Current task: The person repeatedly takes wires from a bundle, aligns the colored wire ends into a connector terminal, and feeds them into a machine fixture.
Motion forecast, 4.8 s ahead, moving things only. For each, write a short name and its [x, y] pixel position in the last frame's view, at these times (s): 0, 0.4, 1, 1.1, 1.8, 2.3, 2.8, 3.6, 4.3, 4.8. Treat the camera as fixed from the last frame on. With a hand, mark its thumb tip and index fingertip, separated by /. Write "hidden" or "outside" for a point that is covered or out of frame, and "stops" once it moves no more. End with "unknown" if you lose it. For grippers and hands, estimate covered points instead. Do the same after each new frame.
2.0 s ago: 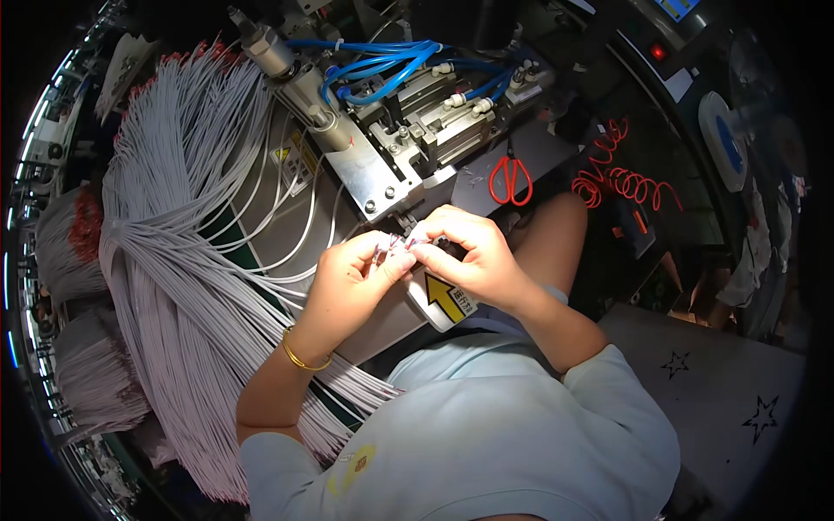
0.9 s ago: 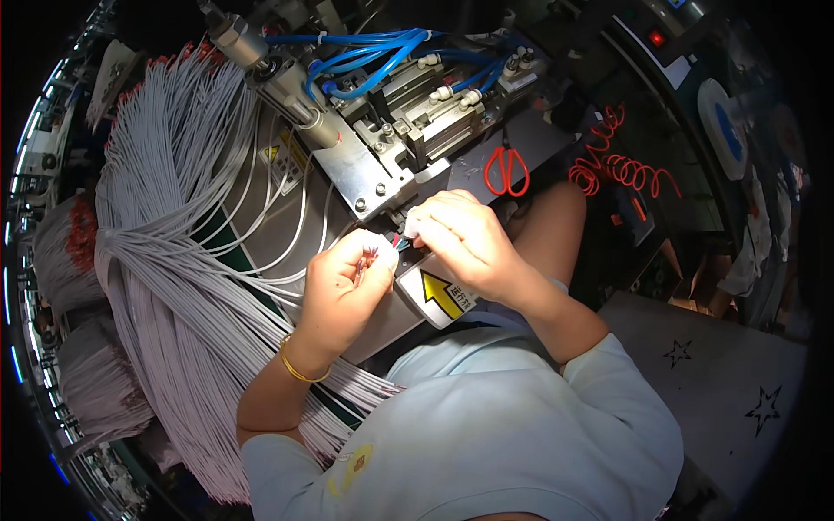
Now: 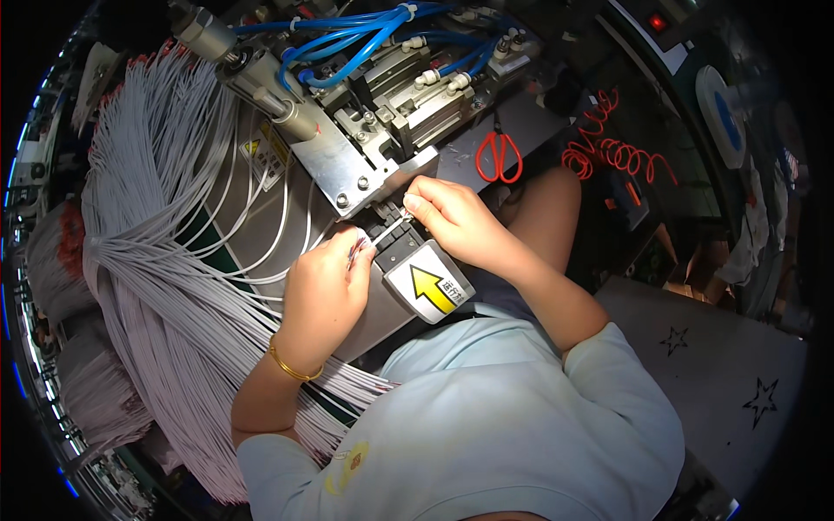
small bunch of white cables with colored wire ends: [375, 241] [375, 240] [361, 254] [358, 252] [364, 254] [367, 258] [366, 254] [388, 230] [378, 238] [383, 235]
left hand: [372, 253]/[364, 248] [370, 248]/[354, 251] [384, 265]/[373, 267] [384, 262]/[379, 267] [382, 260]/[384, 266] [387, 265]/[385, 269] [373, 260]/[375, 267] [385, 262]/[378, 252] [375, 258]/[362, 243] [372, 255]/[365, 243]
right hand: [406, 201]/[418, 207] [410, 209]/[418, 212] [386, 257]/[389, 245] [388, 256]/[389, 245] [393, 256]/[391, 251] [394, 260]/[391, 256] [391, 243]/[395, 238] [406, 205]/[413, 208] [412, 201]/[415, 208] [411, 205]/[416, 198]

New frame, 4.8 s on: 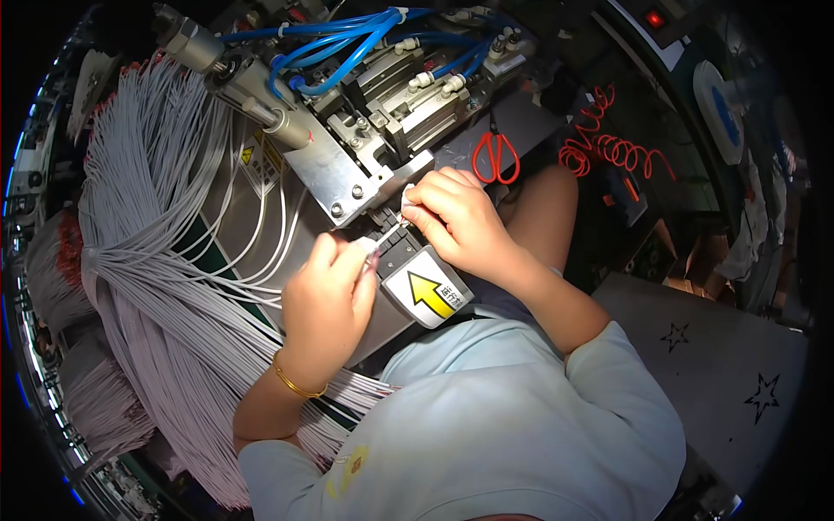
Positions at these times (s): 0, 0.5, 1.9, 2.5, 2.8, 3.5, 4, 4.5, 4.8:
small bunch of white cables with colored wire ends: [380, 241] [390, 238] [379, 246] [379, 241] [395, 232] hidden hidden hidden hidden
left hand: [370, 262]/[362, 250] [393, 256]/[384, 242] [372, 262]/[369, 259] [367, 260]/[358, 252] [398, 271]/[384, 269] [398, 364]/[401, 348] [378, 249]/[369, 245] [374, 257]/[374, 256] [370, 256]/[377, 262]
right hand: [408, 210]/[413, 203] [410, 212]/[417, 208] [397, 245]/[403, 245] [403, 209]/[415, 212] [403, 208]/[411, 209] [420, 199]/[427, 200] [403, 231]/[406, 222] [388, 249]/[389, 239] [389, 252]/[389, 243]

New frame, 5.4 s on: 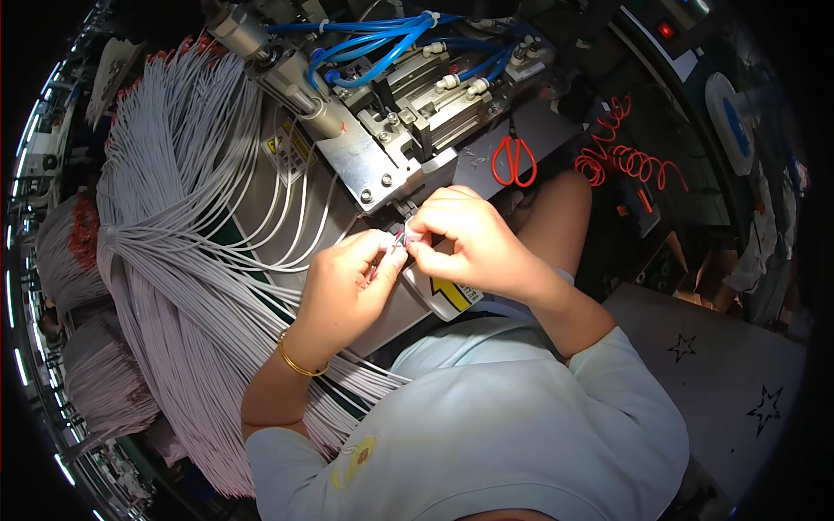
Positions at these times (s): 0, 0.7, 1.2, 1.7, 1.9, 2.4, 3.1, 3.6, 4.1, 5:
left hand: [397, 253]/[396, 249] [388, 248]/[379, 248] [385, 246]/[378, 237] [382, 243]/[377, 234] [390, 247]/[381, 236] [399, 249]/[401, 246] [392, 251]/[393, 251] [389, 250]/[382, 247] [382, 257]/[378, 254] [378, 264]/[380, 256]
right hand: [410, 242]/[416, 238] [431, 208]/[436, 210] [427, 201]/[435, 206] [430, 214]/[436, 216] [425, 213]/[431, 208] [409, 241]/[410, 233] [418, 237]/[418, 234] [435, 199]/[438, 203] [423, 200]/[434, 205] [429, 214]/[434, 205]

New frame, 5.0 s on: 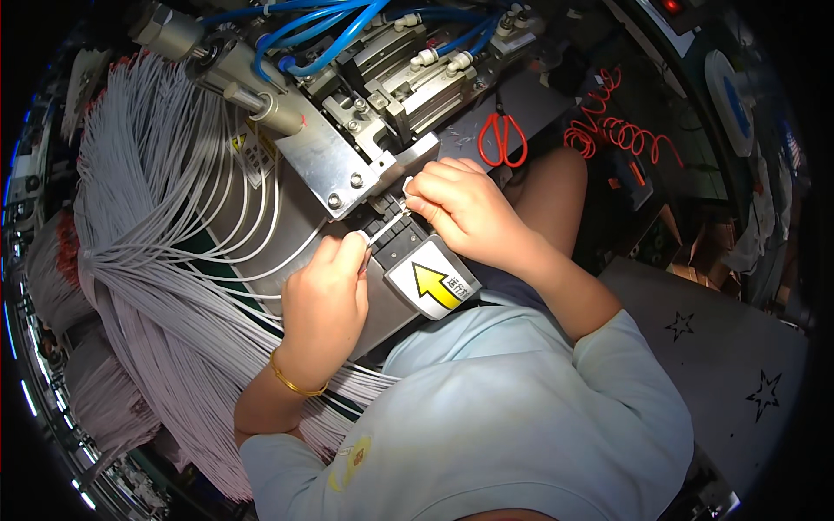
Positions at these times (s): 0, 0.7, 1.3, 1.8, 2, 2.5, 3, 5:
small bunch of white cables with colored wire ends: [377, 234] [375, 235] [368, 249] [369, 253] [373, 248] [373, 238] [379, 234] [397, 221]
left hand: [360, 264]/[361, 256] [359, 259]/[359, 254] [381, 261]/[376, 252] [375, 259]/[376, 264] [368, 255]/[370, 254] [370, 253]/[373, 255] [368, 252]/[361, 242] [405, 261]/[385, 250]
right hand: [412, 206]/[417, 196] [410, 199]/[412, 201] [389, 245]/[388, 236] [386, 255]/[385, 247] [385, 255]/[387, 247] [392, 229]/[393, 228] [413, 193]/[427, 200] [409, 195]/[412, 195]

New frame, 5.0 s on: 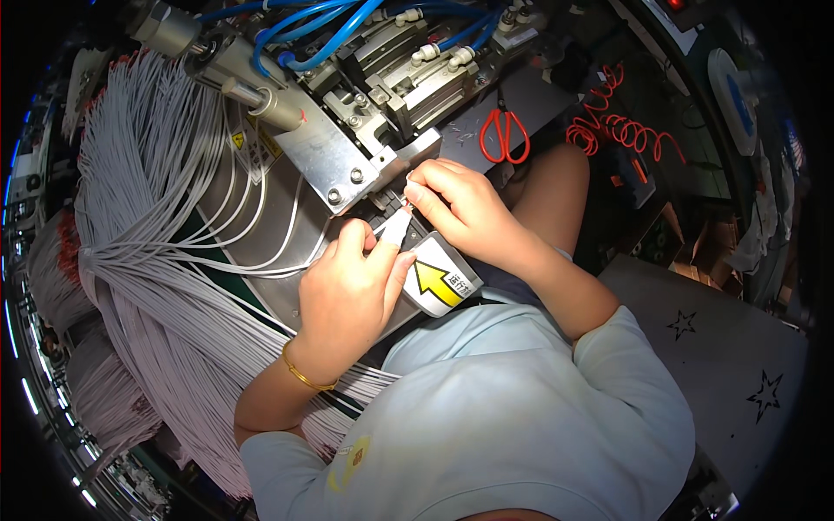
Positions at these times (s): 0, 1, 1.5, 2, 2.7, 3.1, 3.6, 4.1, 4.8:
small bunch of white cables with colored wire ends: hidden hidden [318, 317] [334, 235] [363, 235] [351, 230] [361, 236] [365, 238] [400, 256]
left hand: [405, 258]/[386, 247] [268, 325]/[269, 311] [207, 283]/[208, 282] [354, 247]/[368, 254] [380, 248]/[373, 243] [381, 254]/[383, 240] [377, 243]/[379, 248] [365, 252]/[356, 243] [402, 268]/[397, 233]
right hand: [410, 191]/[413, 191] [466, 165]/[460, 177] [474, 192]/[470, 200] [392, 227]/[395, 218] [390, 242]/[390, 233] [389, 246]/[389, 241] [391, 225]/[397, 221] [414, 193]/[425, 197] [413, 196]/[420, 195]

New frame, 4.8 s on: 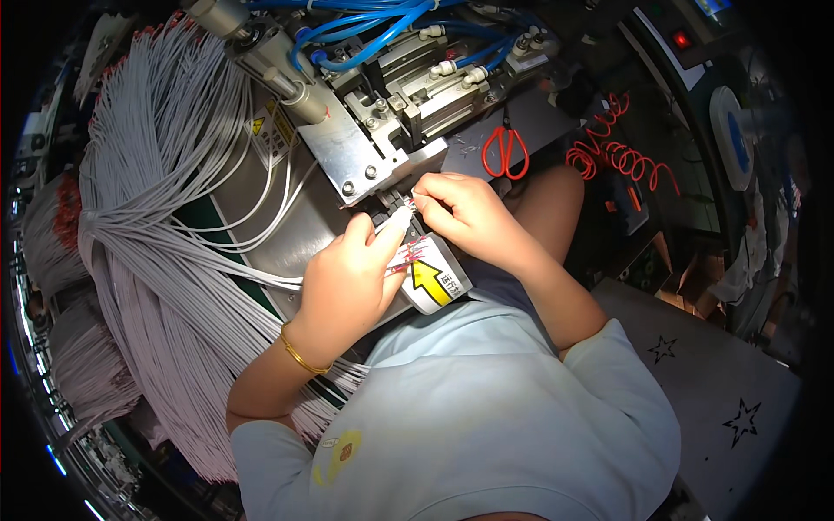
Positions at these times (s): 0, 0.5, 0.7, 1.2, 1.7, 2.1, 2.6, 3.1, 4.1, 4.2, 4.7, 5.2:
small bunch of white cables with colored wire ends: [397, 254] [370, 238] [361, 246] [359, 244] [359, 246] [360, 247] [361, 238] [386, 249] [365, 236] [369, 241] [360, 245] [361, 240]
left hand: [399, 265]/[397, 231] [390, 252]/[383, 248] [381, 253]/[368, 251] [388, 252]/[377, 253] [387, 252]/[385, 251] [382, 249]/[381, 250] [376, 246]/[362, 239] [387, 266]/[382, 245] [386, 255]/[379, 252] [393, 256]/[383, 250] [383, 251]/[382, 257] [382, 243]/[385, 248]
right hand: [417, 199]/[422, 199] [395, 231]/[399, 222] [394, 239]/[395, 231] [396, 247]/[398, 236] [396, 248]/[397, 242] [408, 241]/[411, 234] [424, 200]/[429, 204] [413, 198]/[423, 204] [401, 220]/[412, 214] [392, 237]/[400, 230] [393, 249]/[394, 235] [395, 246]/[397, 240]

